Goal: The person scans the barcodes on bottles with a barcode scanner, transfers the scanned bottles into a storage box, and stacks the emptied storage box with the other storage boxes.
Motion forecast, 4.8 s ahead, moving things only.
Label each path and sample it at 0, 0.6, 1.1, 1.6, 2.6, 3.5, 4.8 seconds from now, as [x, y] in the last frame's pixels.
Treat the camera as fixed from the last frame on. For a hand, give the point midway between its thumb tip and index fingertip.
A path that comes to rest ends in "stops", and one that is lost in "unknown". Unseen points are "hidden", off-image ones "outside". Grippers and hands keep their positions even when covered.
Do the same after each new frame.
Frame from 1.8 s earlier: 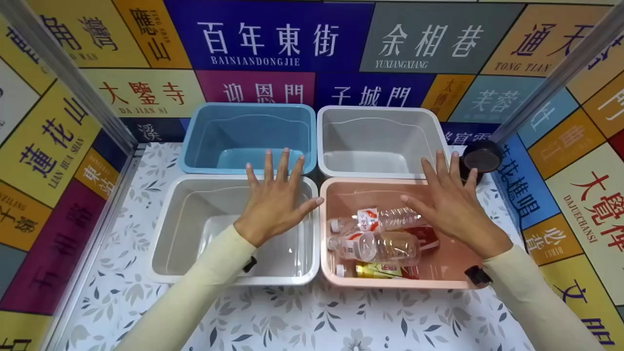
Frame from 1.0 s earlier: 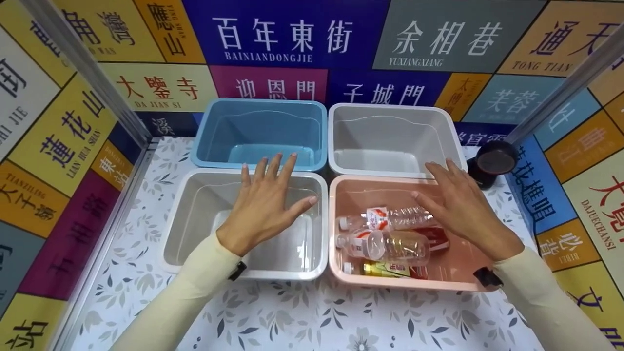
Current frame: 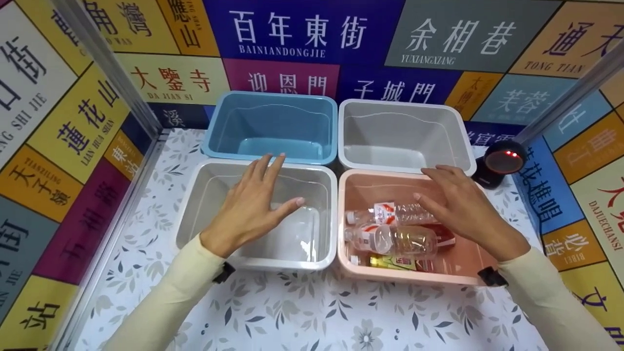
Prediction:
left hand: [299, 171] [287, 177] [266, 184] [248, 194] [218, 213] [206, 224] [203, 225]
right hand: [423, 179] [431, 185] [431, 190] [429, 193] [429, 194] [428, 196] [398, 225]

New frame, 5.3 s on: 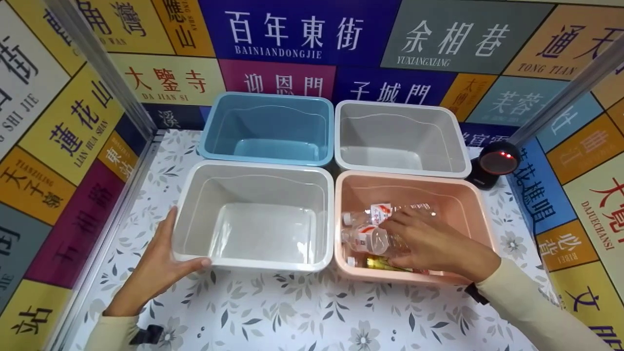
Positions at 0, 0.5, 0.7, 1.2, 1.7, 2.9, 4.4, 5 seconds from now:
clear water bottle with red and white label: [384, 239] [383, 239] [383, 239] [383, 238] [387, 241] [394, 207] [452, 170] [468, 165]
right hand: [389, 239] [392, 240] [393, 240] [397, 234] [400, 236] [413, 209] [469, 185] [482, 181]

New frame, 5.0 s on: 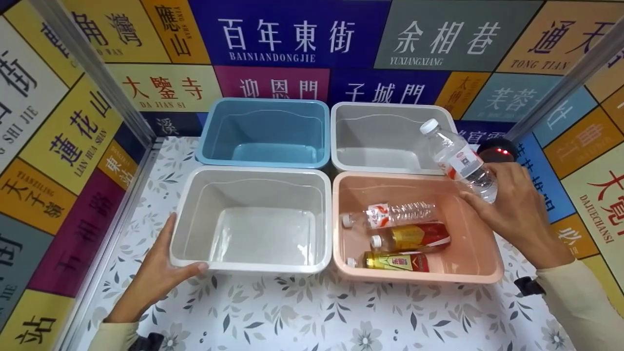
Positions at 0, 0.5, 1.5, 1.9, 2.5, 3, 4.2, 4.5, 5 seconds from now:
clear water bottle with red and white label: [463, 163] [472, 160] [486, 160] [494, 159] [498, 163] [498, 170] [508, 177] [510, 171] [510, 166]
right hand: [478, 178] [487, 175] [500, 174] [509, 173] [513, 177] [514, 183] [514, 189] [518, 183] [518, 179]

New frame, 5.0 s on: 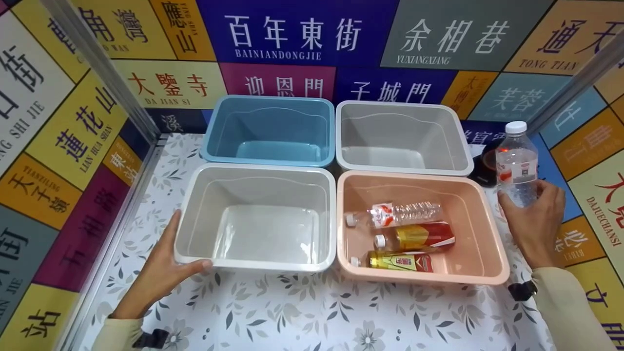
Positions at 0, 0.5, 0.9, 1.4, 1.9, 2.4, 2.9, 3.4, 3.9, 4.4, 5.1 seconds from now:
clear water bottle with red and white label: [517, 167] [515, 164] [515, 163] [515, 160] [514, 155] [509, 153] [502, 149] [494, 146] [486, 146] [483, 143] [469, 137]
right hand: [525, 180] [525, 178] [524, 177] [526, 174] [525, 171] [523, 169] [514, 164] [507, 159] [499, 159] [497, 156] [484, 149]

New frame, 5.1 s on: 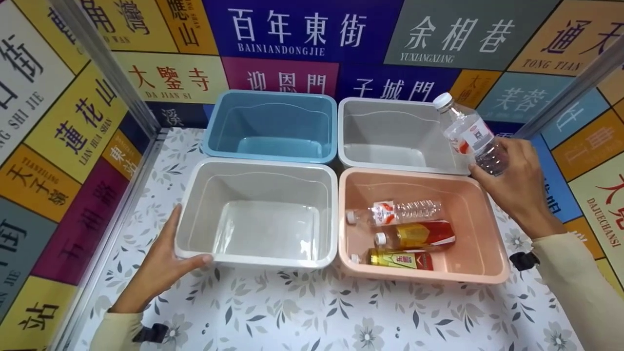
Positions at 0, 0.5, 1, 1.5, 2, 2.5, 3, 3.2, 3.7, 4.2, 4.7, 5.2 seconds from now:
clear water bottle with red and white label: [472, 136] [458, 134] [448, 136] [441, 140] [435, 143] [429, 146] [426, 147] [424, 147] [419, 147] [413, 148] [409, 149] [406, 151]
right hand: [487, 148] [475, 146] [468, 147] [461, 147] [457, 148] [452, 148] [450, 148] [448, 147] [443, 146] [436, 145] [432, 145] [430, 146]

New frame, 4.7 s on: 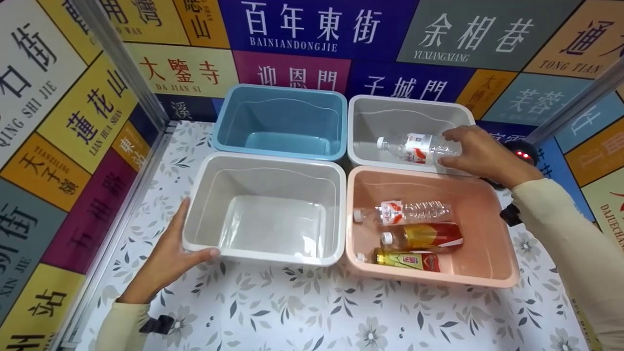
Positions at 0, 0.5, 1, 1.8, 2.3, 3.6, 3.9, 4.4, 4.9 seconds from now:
right hand: [444, 146] [441, 146] [439, 148] [435, 150] [433, 150] [439, 154] [437, 157] [434, 162] [426, 171]

